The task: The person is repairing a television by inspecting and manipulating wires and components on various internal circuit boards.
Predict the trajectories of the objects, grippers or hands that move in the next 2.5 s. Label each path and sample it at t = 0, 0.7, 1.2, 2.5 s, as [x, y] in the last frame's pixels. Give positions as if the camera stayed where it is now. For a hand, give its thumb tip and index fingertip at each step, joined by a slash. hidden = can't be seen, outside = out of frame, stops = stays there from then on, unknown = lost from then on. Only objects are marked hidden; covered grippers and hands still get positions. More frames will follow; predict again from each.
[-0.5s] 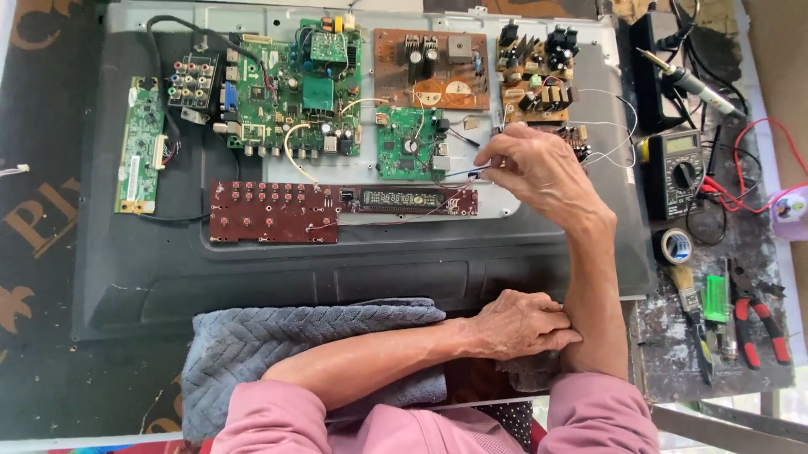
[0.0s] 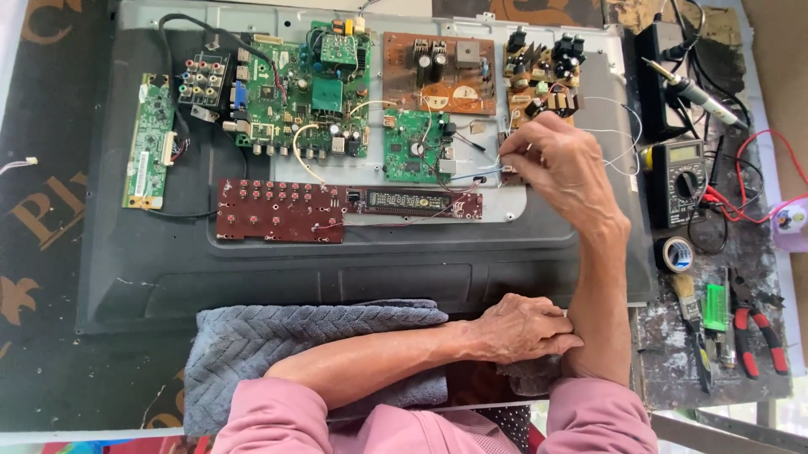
right hand: [504, 160]/[504, 154] [502, 138]/[504, 140] [549, 137]/[553, 131] [592, 138]/[590, 130]

